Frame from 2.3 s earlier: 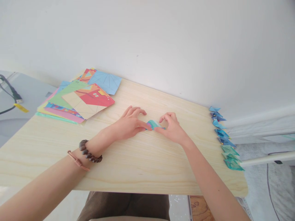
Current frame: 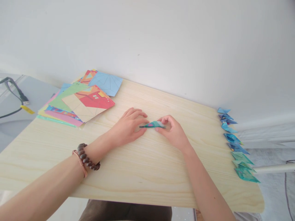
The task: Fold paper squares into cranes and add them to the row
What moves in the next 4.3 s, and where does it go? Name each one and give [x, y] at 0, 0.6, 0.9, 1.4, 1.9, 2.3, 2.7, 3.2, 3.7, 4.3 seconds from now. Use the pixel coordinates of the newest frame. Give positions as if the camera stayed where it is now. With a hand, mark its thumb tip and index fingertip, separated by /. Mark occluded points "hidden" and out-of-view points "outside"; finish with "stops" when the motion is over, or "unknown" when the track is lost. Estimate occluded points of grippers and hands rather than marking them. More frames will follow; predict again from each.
teal patterned folded paper crane: [153, 125] [152, 128] [151, 128] [151, 129] [151, 130] [150, 130] [151, 130] [156, 132] [164, 130] [151, 131]
left hand: [145, 129]/[150, 124] [146, 131]/[149, 130] [145, 132]/[147, 132] [145, 132]/[147, 132] [145, 134]/[145, 134] [145, 135]/[144, 134] [143, 134]/[145, 133] [142, 134]/[145, 132] [140, 130]/[142, 129] [146, 135]/[142, 135]
right hand: [158, 128]/[164, 125] [154, 132]/[154, 124] [153, 133]/[152, 126] [152, 134]/[154, 130] [152, 136]/[154, 131] [152, 136]/[153, 130] [153, 137]/[154, 130] [157, 138]/[158, 131] [164, 136]/[164, 128] [152, 138]/[152, 131]

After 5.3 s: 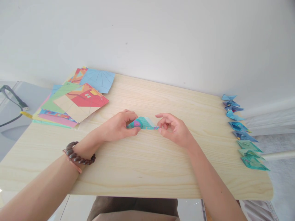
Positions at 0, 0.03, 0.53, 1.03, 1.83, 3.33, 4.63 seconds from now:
teal patterned folded paper crane: [143, 123] [143, 123] [140, 123] [141, 122] [154, 113] [152, 116] [150, 118]
left hand: [137, 128]/[132, 130] [137, 128]/[131, 130] [141, 127]/[143, 121] [144, 125]/[143, 121] [161, 116]/[158, 113] [161, 118]/[158, 117] [156, 121]/[157, 118]
right hand: [160, 131]/[157, 118] [161, 131]/[157, 117] [155, 127]/[155, 125] [157, 123]/[158, 120] [166, 117]/[165, 114] [167, 118]/[165, 116] [165, 121]/[163, 120]

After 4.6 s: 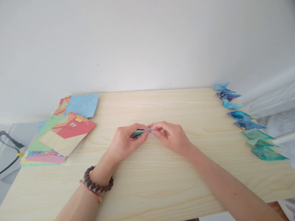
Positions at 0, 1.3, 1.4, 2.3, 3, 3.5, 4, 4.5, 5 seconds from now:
left hand: [146, 135]/[147, 130] [148, 132]/[150, 133] [149, 133]/[149, 133] [149, 132]/[148, 133] [148, 133]/[148, 134] [148, 134]/[148, 135] [149, 135]/[149, 136] [150, 136]/[150, 137] [151, 137]/[150, 138]
right hand: [155, 132]/[154, 132] [158, 134]/[152, 134] [157, 135]/[152, 134] [154, 132]/[153, 133] [155, 135]/[154, 136] [155, 136]/[154, 136] [155, 137]/[154, 137] [157, 137]/[157, 138] [157, 137]/[154, 136]

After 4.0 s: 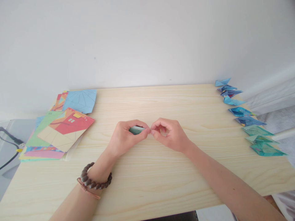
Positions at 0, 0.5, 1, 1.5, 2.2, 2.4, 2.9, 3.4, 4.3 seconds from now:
teal patterned folded paper crane: [137, 130] [138, 130] [139, 131] [143, 118] [152, 122] [152, 122] [152, 126] stops
left hand: [149, 130]/[148, 132] [149, 132]/[149, 133] [151, 133]/[149, 134] [141, 121]/[137, 115] [142, 124]/[133, 122] [142, 125]/[138, 124] [142, 129]/[145, 126] stops
right hand: [154, 133]/[154, 133] [157, 133]/[157, 134] [157, 133]/[154, 132] [159, 127]/[159, 128] [157, 128]/[154, 124] [159, 127]/[154, 123] [157, 129]/[151, 128] [159, 129]/[152, 127] [160, 128]/[153, 128]

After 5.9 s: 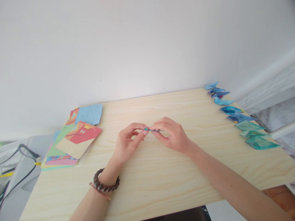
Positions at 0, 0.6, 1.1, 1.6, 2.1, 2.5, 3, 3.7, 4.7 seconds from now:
teal patterned folded paper crane: [152, 130] [149, 130] [149, 131] [154, 130] [154, 134] [153, 137] [152, 137] [153, 139] [154, 139]
left hand: [146, 133]/[147, 129] [146, 134]/[148, 130] [146, 134]/[148, 131] [143, 131]/[141, 128] [142, 128]/[141, 126] [141, 131]/[142, 127] [140, 132]/[141, 130] [140, 133]/[141, 132] [141, 134]/[143, 134]
right hand: [156, 133]/[152, 131] [158, 132]/[149, 133] [158, 133]/[150, 133] [154, 134]/[152, 130] [153, 133]/[150, 126] [153, 137]/[147, 135] [151, 138]/[146, 136] [152, 138]/[145, 134] [153, 139]/[150, 135]

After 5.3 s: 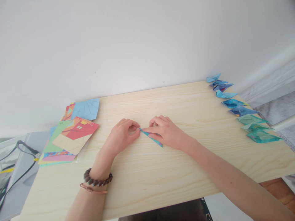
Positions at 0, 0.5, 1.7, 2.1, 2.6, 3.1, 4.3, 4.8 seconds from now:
left hand: [138, 130]/[139, 128] [140, 133]/[141, 132] [135, 142]/[142, 137] [138, 136]/[141, 133] [136, 142]/[141, 135] [140, 141]/[141, 137] [146, 139]/[140, 136] [149, 137]/[140, 135]
right hand: [151, 135]/[143, 131] [152, 138]/[148, 134] [150, 139]/[146, 136] [150, 139]/[146, 136] [150, 139]/[145, 136] [151, 142]/[145, 137] [159, 151]/[151, 137] [159, 148]/[154, 143]

